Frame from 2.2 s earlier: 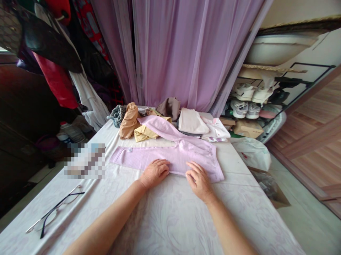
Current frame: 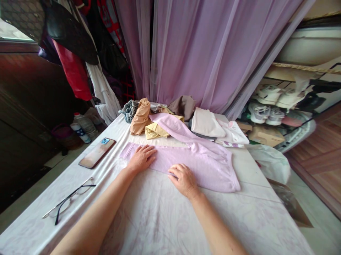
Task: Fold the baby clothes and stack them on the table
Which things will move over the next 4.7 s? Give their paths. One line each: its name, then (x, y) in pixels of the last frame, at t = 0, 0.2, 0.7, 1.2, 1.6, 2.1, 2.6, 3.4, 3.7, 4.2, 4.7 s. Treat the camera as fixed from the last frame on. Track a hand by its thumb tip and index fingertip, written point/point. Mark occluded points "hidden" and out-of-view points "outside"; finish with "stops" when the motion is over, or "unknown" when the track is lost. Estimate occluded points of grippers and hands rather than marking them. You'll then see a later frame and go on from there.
left hand: (156, 158)/(158, 152) (156, 157)/(158, 150) (139, 152)/(141, 147) (124, 152)/(126, 152) (122, 148)/(124, 151) (131, 132)/(129, 134) (151, 156)/(147, 146) (160, 159)/(160, 150) (199, 173)/(199, 163) (201, 177)/(201, 164) (201, 178)/(200, 164)
right hand: (169, 174)/(168, 173) (170, 172)/(168, 176) (175, 171)/(171, 171) (175, 171)/(172, 171) (175, 171)/(171, 171) (176, 170)/(171, 171) (175, 174)/(180, 162) (203, 181)/(202, 171) (208, 174)/(205, 164) (208, 178)/(208, 168) (241, 179)/(235, 177)

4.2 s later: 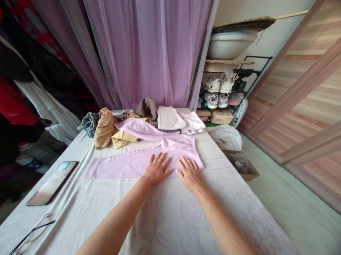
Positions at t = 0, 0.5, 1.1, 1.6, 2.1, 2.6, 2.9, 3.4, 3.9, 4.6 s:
left hand: (173, 169)/(172, 158) (172, 170)/(171, 158) (172, 170)/(171, 158) (173, 170)/(171, 158) (167, 170)/(164, 158) (129, 170)/(128, 160) (113, 168)/(112, 160) (99, 163)/(94, 164) (97, 158)/(93, 154) (143, 170)/(146, 169)
right hand: (179, 168)/(178, 159) (203, 159)/(200, 160) (202, 158)/(199, 159) (195, 156)/(192, 150) (180, 166)/(179, 156) (181, 174)/(180, 163) (182, 174)/(182, 165) (187, 172)/(185, 168) (194, 172)/(190, 172) (195, 174)/(191, 173)

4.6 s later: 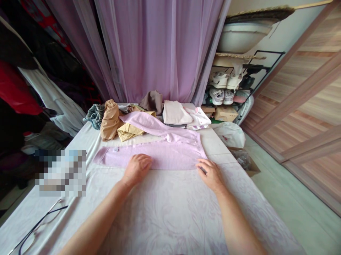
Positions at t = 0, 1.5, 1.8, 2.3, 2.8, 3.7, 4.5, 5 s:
left hand: (149, 163)/(152, 161) (184, 170)/(184, 162) (183, 170)/(182, 158) (163, 162)/(162, 153) (128, 156)/(124, 147) unknown
right hand: (200, 168)/(196, 167) (192, 163)/(188, 158) (191, 164)/(187, 161) (189, 166)/(186, 160) (189, 166)/(186, 160) (189, 167)/(188, 159) (192, 165)/(191, 161) (192, 165)/(191, 161)

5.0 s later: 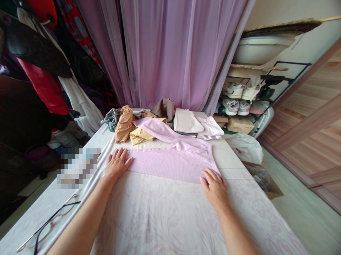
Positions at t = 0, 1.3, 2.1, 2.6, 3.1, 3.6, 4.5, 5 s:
lilac baby pants: (175, 158) (175, 159) (174, 158) (174, 156) (170, 160) (170, 162) stops
right hand: (202, 177)/(200, 172) (215, 165)/(211, 160) (205, 146)/(205, 140) (212, 146)/(212, 144) (219, 171)/(213, 168) (222, 177)/(215, 175) (211, 161)/(213, 157) (214, 161)/(212, 157)

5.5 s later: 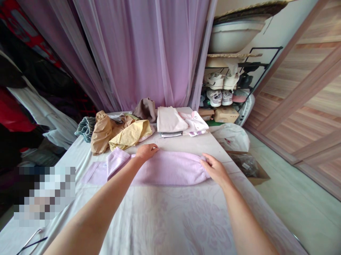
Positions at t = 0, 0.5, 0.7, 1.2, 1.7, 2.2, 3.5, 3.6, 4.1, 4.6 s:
lilac baby pants: (157, 169) (157, 168) (157, 168) (157, 169) (155, 169) stops
left hand: (158, 149)/(157, 149) (152, 154)/(152, 149) (152, 153)/(149, 149) (139, 166)/(139, 164) (128, 183)/(129, 184) (124, 178)/(124, 175) (86, 174)/(86, 173) (87, 174)/(86, 173) (83, 174)/(85, 172) (87, 174)/(86, 172)
right hand: (201, 161)/(201, 156) (200, 166)/(201, 158) (201, 166)/(202, 158) (202, 167)/(201, 160) (176, 183)/(172, 184) (173, 184)/(171, 184) (181, 166)/(179, 163) (187, 162)/(186, 158) (200, 160)/(204, 156) (207, 159)/(204, 159)

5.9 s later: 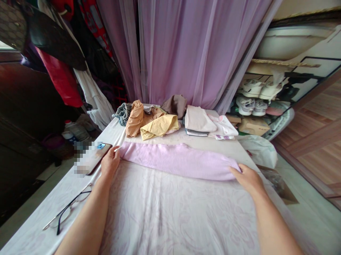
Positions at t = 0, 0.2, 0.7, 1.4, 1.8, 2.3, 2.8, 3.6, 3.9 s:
left hand: (119, 150)/(119, 147) (122, 151)/(120, 148) (124, 154)/(121, 149) (124, 151)/(121, 148) (125, 151)/(123, 151) (130, 150)/(128, 150) (128, 149)/(126, 143) (125, 149)/(125, 149) (124, 150)/(121, 145)
right hand: (228, 166)/(232, 170) (230, 165)/(232, 169) (229, 167)/(232, 168) (232, 165)/(235, 161) (169, 150)/(165, 147) (145, 146)/(141, 142) (134, 144)/(137, 144) (136, 144)/(135, 140) (159, 155)/(157, 149)

